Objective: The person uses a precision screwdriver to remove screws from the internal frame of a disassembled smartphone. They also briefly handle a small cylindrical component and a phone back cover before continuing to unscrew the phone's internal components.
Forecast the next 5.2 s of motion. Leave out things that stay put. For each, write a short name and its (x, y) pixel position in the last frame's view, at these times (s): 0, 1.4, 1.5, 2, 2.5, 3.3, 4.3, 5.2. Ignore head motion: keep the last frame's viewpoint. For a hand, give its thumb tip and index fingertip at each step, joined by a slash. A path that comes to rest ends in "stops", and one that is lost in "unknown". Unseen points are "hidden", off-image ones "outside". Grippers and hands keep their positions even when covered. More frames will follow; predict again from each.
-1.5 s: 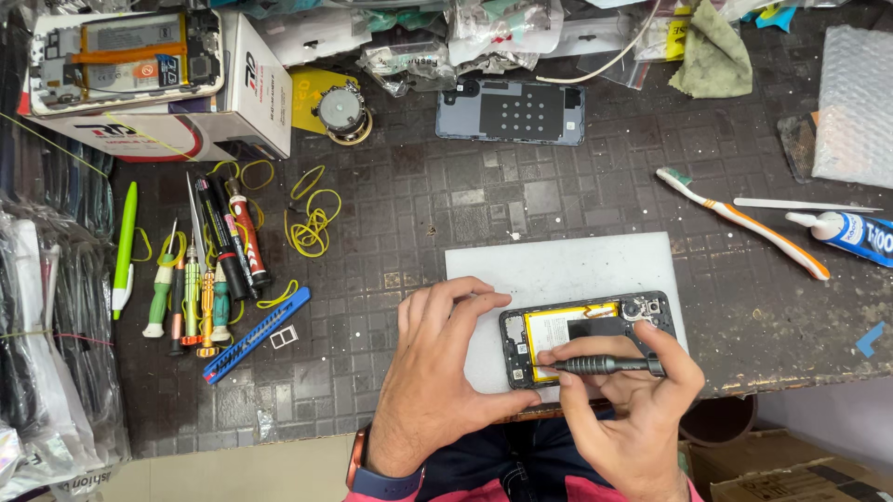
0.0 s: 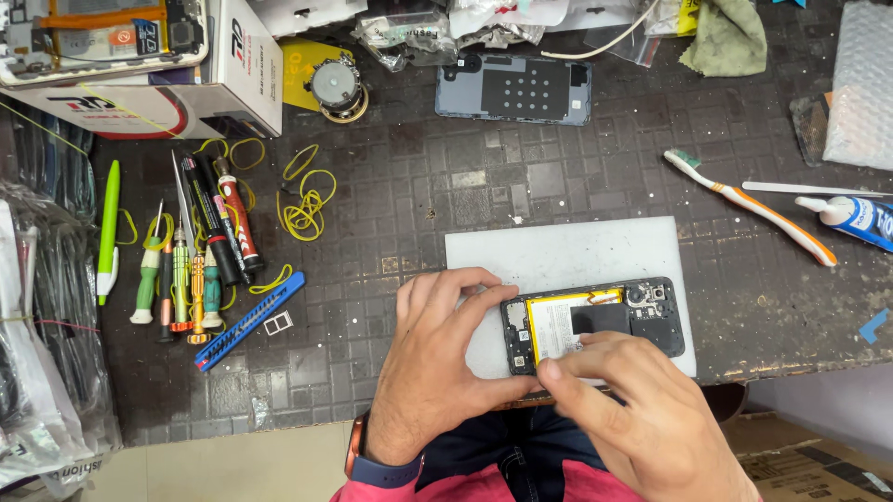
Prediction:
dark metal precision screwdriver: hidden hidden hidden hidden hidden (677, 247) (571, 112) (612, 355)
right hand: (564, 398)/(546, 367) (541, 407)/(525, 381) (554, 428)/(561, 395) (549, 417)/(551, 400) (553, 411)/(534, 388) (643, 265)/(715, 220) (555, 113)/(589, 97) (572, 362)/(657, 313)

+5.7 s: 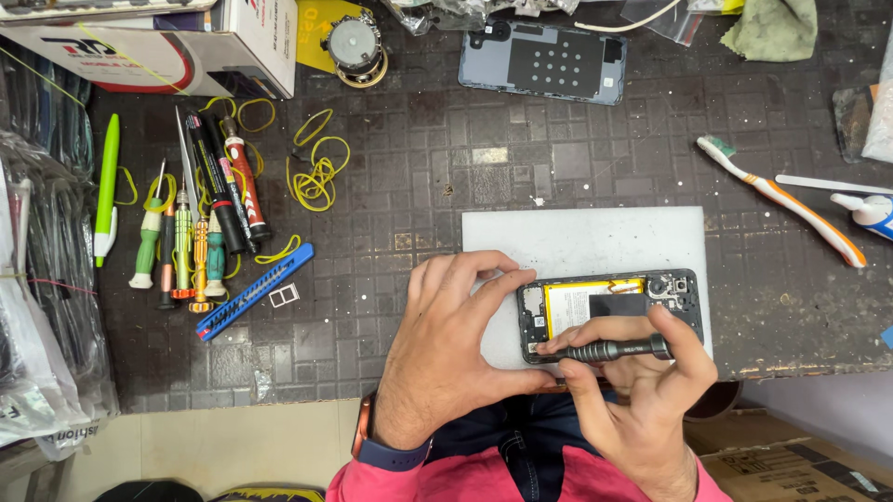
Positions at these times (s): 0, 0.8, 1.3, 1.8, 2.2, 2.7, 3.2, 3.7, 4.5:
dark metal precision screwdriver: (607, 350) (548, 377) (560, 371) (559, 376) (546, 379) (553, 376) (628, 403) (741, 385) (630, 360)
left hand: (548, 380)/(528, 273) (546, 382)/(529, 276) (546, 378)/(524, 277) (531, 367)/(529, 276) (538, 361)/(532, 278) (543, 370)/(537, 279) (558, 370)/(535, 277) (554, 381)/(538, 276) (551, 381)/(531, 273)
right hand: (564, 363)/(648, 311) (523, 392)/(551, 377) (559, 379)/(590, 360) (538, 384)/(560, 367) (517, 393)/(551, 388) (525, 376)/(560, 372) (576, 380)/(673, 374) (674, 376)/(835, 354) (584, 366)/(700, 322)

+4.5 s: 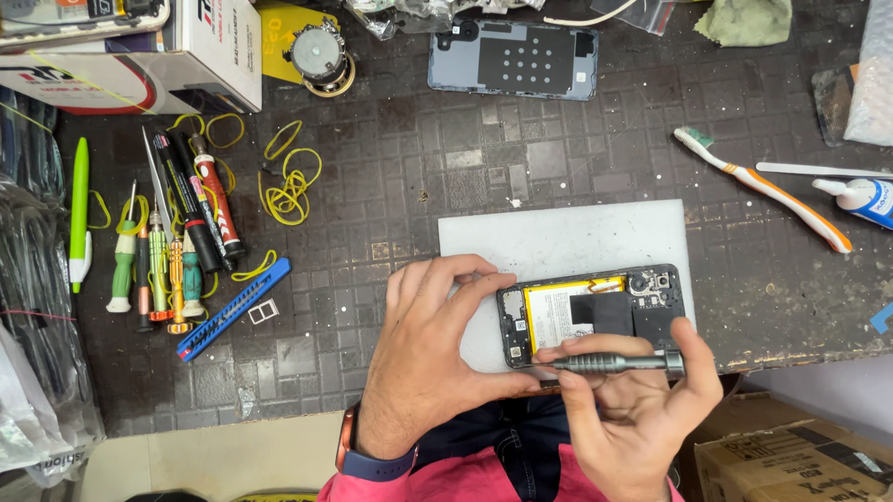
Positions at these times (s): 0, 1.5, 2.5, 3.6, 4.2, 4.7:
dark metal precision screwdriver: (611, 363) (529, 394) (621, 383) (543, 372) stops
left hand: (532, 388)/(507, 279) (514, 368)/(517, 282) (540, 377)/(519, 282) (527, 376)/(508, 281) stops
right hand: (566, 370)/(678, 322) (520, 413)/(515, 399) (594, 393)/(692, 340) (537, 383)/(570, 359) (548, 400)/(542, 371) (533, 377)/(560, 339)

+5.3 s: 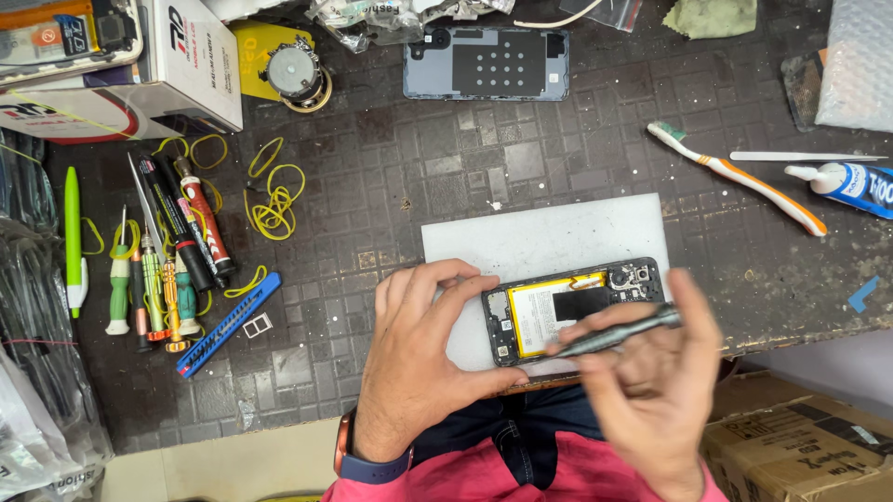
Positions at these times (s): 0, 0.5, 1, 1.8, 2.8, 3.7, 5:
dark metal precision screwdriver: (611, 336) (575, 338) (574, 335) (515, 390) (652, 332) (776, 298) (784, 300)
round metal speaker magnet: (297, 74) (297, 74) (297, 74) (297, 74) (297, 74) (297, 74) (421, 132)
left hand: (517, 384)/(490, 284) (520, 384)/(489, 283) (518, 384)/(488, 283) (498, 371)/(489, 292) (512, 374)/(496, 318) (351, 138)/(292, 58) (433, 152)/(415, 105)
right hand: (588, 355)/(678, 276) (555, 356)/(622, 287) (555, 353)/(616, 279) (508, 413)/(493, 408) (609, 342)/(713, 293) (748, 297)/(849, 268) (751, 298)/(860, 278)

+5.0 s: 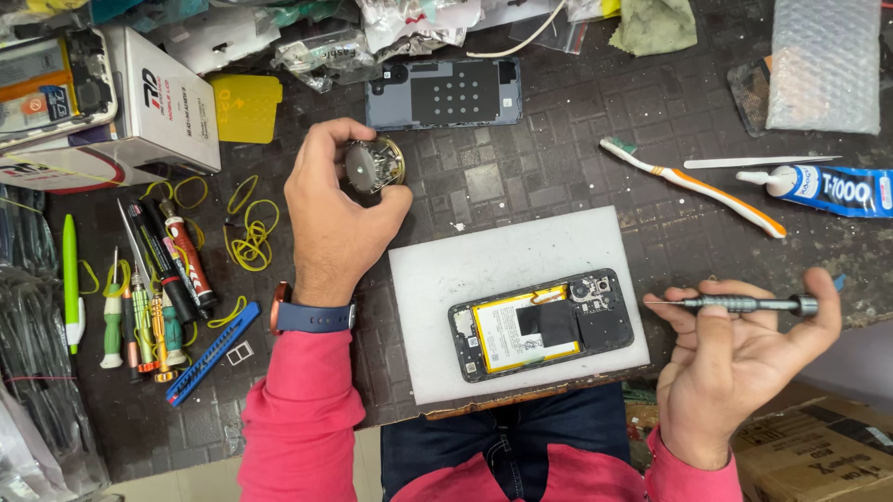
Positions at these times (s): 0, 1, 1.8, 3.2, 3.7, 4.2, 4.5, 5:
dark metal precision screwdriver: (739, 304) (728, 304) (764, 229) (564, 103) (545, 86) (523, 66) (522, 59) (548, 105)
round metal speaker magnet: (371, 165) (398, 205) (387, 202) stops
dark blue phone back cover: (444, 93) (444, 93) (444, 93) (499, 142) (523, 37) (467, 74) (467, 93) (458, 109)
left hand: (387, 181)/(364, 140) (383, 223)/(423, 196) (326, 179)/(327, 132) (299, 146)/(260, 115) (297, 144)/(260, 118) (300, 141)/(275, 123) (307, 139)/(281, 124) (417, 249)/(385, 173)
right hand: (707, 303)/(810, 278) (701, 310)/(804, 282) (705, 259)/(701, 181) (554, 186)/(583, 120) (554, 64)/(560, 31) (522, 90)/(524, 42) (532, 117)/(523, 40) (566, 153)/(527, 104)

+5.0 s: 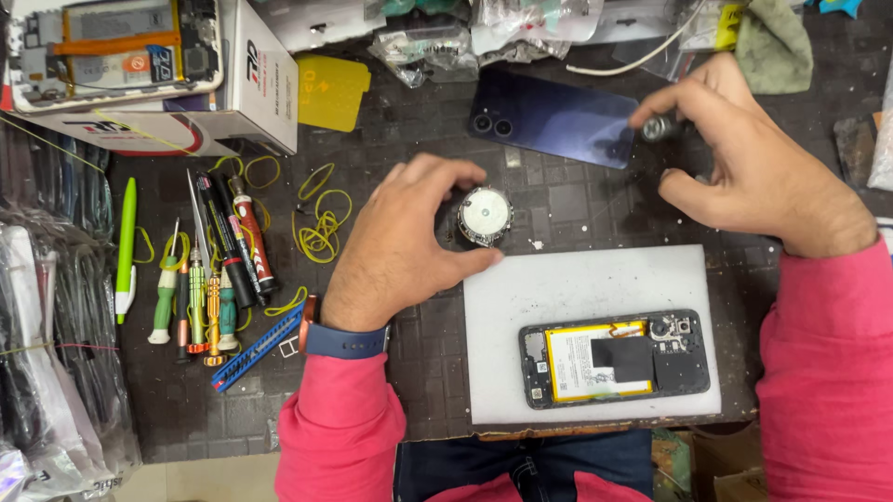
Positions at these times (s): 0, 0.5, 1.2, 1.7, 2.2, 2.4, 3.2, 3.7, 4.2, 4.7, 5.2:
dark metal precision screwdriver: (660, 127) (701, 108) (699, 164) (666, 226) (659, 234) (662, 230) (676, 229) (638, 280) (620, 299) (637, 256) (654, 223)
round metal speaker magnet: (483, 215) (599, 215) (564, 231) (545, 240) (543, 243) (541, 249) (551, 262) (547, 264) (547, 262) (545, 258) (541, 249)
left hand: (501, 259)/(481, 176) (597, 251)/(605, 186) (560, 266)/(581, 201) (537, 263)/(558, 199) (542, 273)/(555, 206) (545, 281)/(553, 216) (553, 287)/(555, 229) (549, 292)/(559, 237) (547, 291)/(556, 235) (543, 289)/(544, 232) (539, 282)/(537, 223)
right hand: (669, 180)/(637, 123) (682, 137)/(682, 102) (658, 157)/(659, 127) (596, 232)/(595, 200) (582, 230)/(583, 207) (583, 227)/(583, 211) (609, 232)/(607, 193) (615, 266)/(554, 259) (597, 276)/(565, 265) (634, 250)/(602, 220) (657, 228)/(616, 206)

